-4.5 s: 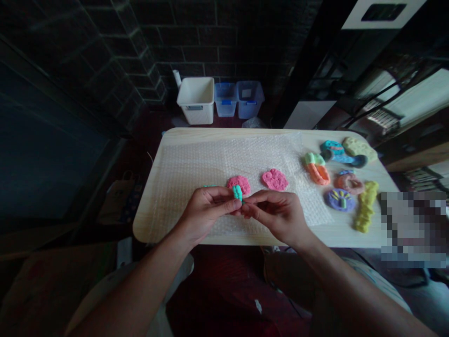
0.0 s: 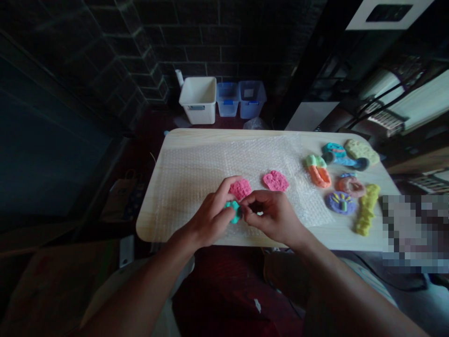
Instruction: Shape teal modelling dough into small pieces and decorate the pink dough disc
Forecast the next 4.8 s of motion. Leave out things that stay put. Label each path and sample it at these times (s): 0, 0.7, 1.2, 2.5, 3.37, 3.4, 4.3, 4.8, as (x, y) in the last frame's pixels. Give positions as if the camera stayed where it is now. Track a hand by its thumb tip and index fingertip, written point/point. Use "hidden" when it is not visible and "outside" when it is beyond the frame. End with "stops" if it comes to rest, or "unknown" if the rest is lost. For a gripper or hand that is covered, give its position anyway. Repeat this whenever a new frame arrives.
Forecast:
small knobbly teal dough piece: (255, 209) (255, 209) (255, 209) (254, 207) (233, 189) stops
larger teal dough lump: (233, 211) (230, 211) (206, 189) (214, 193) (214, 193) (214, 193) hidden hidden
left hand: (235, 211)/(245, 181) (239, 217)/(249, 193) (210, 187)/(215, 180) (253, 208)/(250, 207) (236, 187)/(230, 188) (236, 186)/(230, 188) (239, 187)/(236, 185) (239, 188)/(237, 186)
right hand: (241, 210)/(239, 213) (242, 220)/(238, 221) (272, 180)/(265, 178) (263, 193)/(260, 198) (261, 192)/(263, 196) (260, 193)/(265, 197) (262, 190)/(255, 191) (259, 198)/(259, 195)

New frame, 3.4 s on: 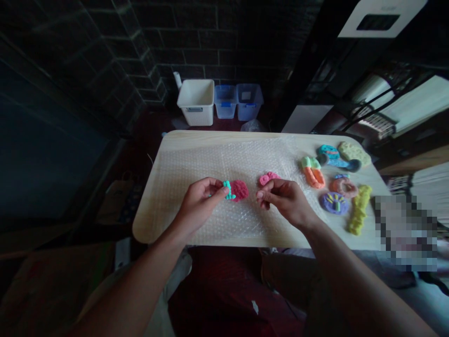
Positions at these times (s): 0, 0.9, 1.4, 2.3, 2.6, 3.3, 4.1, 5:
right hand: (255, 194)/(260, 198) (257, 190)/(250, 191) (255, 198)/(255, 195) (255, 196)/(251, 195) (254, 205)/(261, 203) (256, 199)/(262, 196) (258, 189)/(252, 193) (254, 203)/(261, 197)

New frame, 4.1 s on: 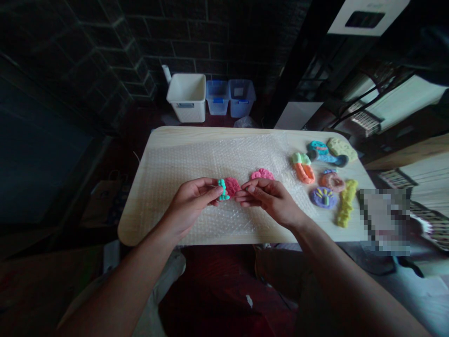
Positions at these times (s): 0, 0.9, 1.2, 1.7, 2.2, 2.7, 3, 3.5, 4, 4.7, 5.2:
small knobbly teal dough piece: (223, 190) (224, 191) (223, 191) (223, 191) (224, 192) (225, 193) (229, 195) stops
left hand: (228, 188)/(226, 187) (229, 190)/(226, 187) (229, 190)/(226, 188) (228, 191)/(226, 189) (229, 190)/(226, 189) (230, 191)/(227, 189) (235, 197)/(233, 192) stops
right hand: (249, 186)/(244, 190) (245, 200)/(252, 194) (253, 188)/(243, 194) (253, 197)/(253, 202) (252, 186)/(249, 199) (251, 186)/(248, 194) (242, 196)/(241, 191) (243, 193)/(246, 192) (248, 184)/(255, 198) (242, 200)/(249, 197) (244, 196)/(247, 192)

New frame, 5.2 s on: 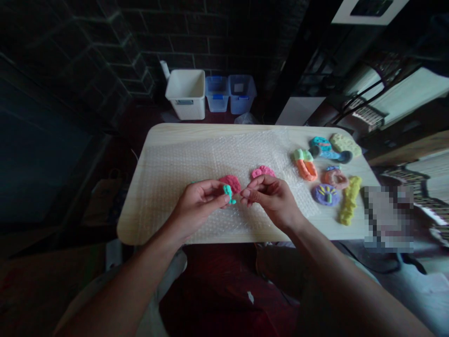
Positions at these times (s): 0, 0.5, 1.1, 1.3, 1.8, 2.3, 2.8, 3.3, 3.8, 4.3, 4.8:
small knobbly teal dough piece: (229, 194) (231, 195) (230, 195) (230, 194) (230, 192) (230, 194) (231, 194) (231, 196) (233, 196) (237, 203) (240, 207)
left hand: (235, 196)/(232, 191) (237, 202)/(233, 195) (238, 202)/(233, 195) (238, 202)/(233, 194) (237, 198)/(230, 194) (237, 198)/(232, 197) (237, 199)/(235, 197) (236, 198)/(234, 195) (239, 198)/(233, 197) (239, 202)/(237, 199) (242, 204)/(240, 203)
right hand: (245, 194)/(248, 190) (240, 198)/(242, 194) (237, 202)/(237, 196) (236, 203)/(236, 197) (234, 206)/(233, 201) (234, 211)/(232, 204) (236, 208)/(231, 204) (235, 212)/(233, 206) (238, 211)/(236, 205) (240, 202)/(239, 191) (241, 196)/(242, 197)

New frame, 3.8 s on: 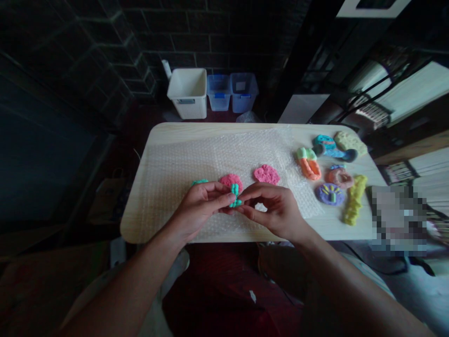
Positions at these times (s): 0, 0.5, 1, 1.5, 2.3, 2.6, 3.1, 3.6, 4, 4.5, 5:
small knobbly teal dough piece: (235, 195) (238, 202) (241, 206) (247, 205) hidden hidden hidden hidden hidden hidden (248, 203)
larger teal dough lump: (200, 183) (200, 183) (200, 183) (201, 186) (228, 197) (228, 199) (230, 199) (228, 201) (227, 201) (227, 206) (216, 192)
left hand: (240, 197)/(234, 196) (241, 202)/(239, 198) (244, 204)/(242, 202) (211, 185)/(207, 177) (238, 203)/(236, 188) (242, 212)/(237, 191) (239, 203)/(240, 193) (242, 199)/(244, 199) (238, 202)/(241, 200) (240, 213)/(238, 216) (225, 190)/(226, 187)
right hand: (240, 211)/(238, 204) (242, 201)/(241, 190) (243, 195)/(244, 196) (245, 195)/(247, 199) (233, 207)/(232, 194) (238, 209)/(233, 199) (238, 205)/(235, 205) (241, 206)/(234, 203) (242, 206)/(237, 204) (244, 216)/(239, 216) (255, 190)/(250, 182)

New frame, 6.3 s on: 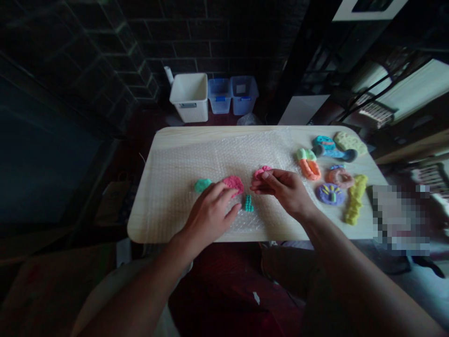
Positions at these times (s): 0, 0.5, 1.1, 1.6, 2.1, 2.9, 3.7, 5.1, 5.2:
small knobbly teal dough piece: (249, 203) (249, 203) (250, 200) (218, 182) (222, 179) (211, 176) stops
left hand: (238, 203)/(240, 195) (246, 203)/(242, 204) (248, 200)/(245, 201) (223, 181)/(221, 179) (227, 177)/(226, 179) (215, 173)/(214, 175) stops
right hand: (261, 173)/(257, 179) (260, 175)/(258, 179) (265, 173)/(263, 179) (248, 188)/(256, 188) (244, 185)/(249, 190) (248, 177)/(245, 179) (246, 184)/(252, 184) (244, 191)/(246, 189) (245, 185)/(241, 188)

